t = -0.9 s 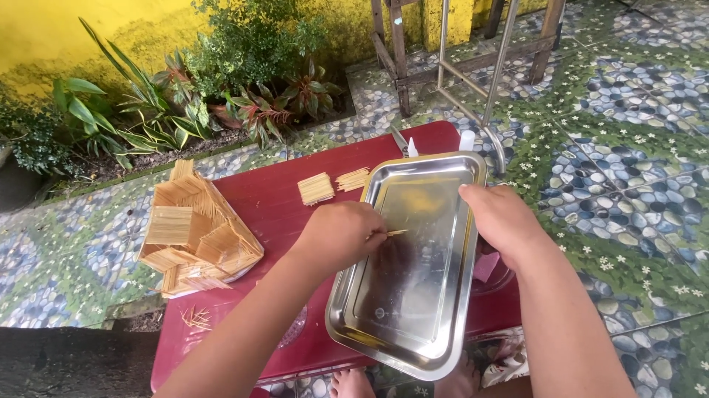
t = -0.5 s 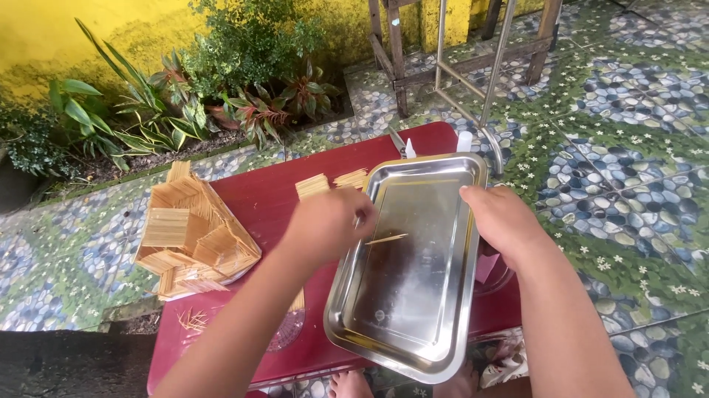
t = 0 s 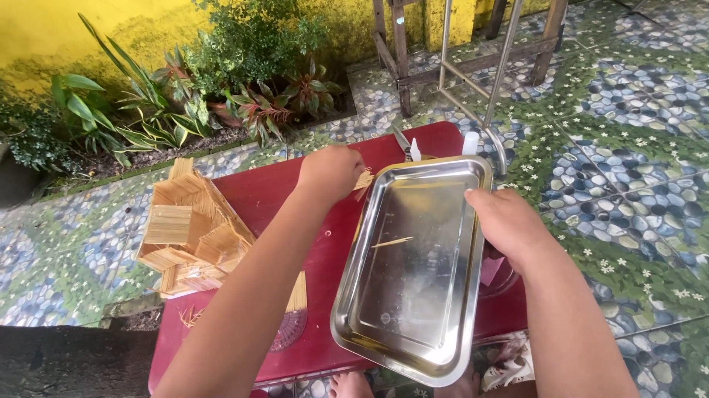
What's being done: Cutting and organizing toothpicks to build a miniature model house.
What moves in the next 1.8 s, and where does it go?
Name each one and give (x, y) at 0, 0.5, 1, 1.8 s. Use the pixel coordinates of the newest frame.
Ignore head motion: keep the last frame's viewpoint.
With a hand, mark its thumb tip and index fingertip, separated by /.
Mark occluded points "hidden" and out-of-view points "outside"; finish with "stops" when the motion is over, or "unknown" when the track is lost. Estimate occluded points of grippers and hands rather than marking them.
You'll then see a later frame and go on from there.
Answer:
left hand: (355, 172)/(355, 175) (382, 255)/(379, 248) (375, 238)/(369, 227) (380, 228)/(373, 229)

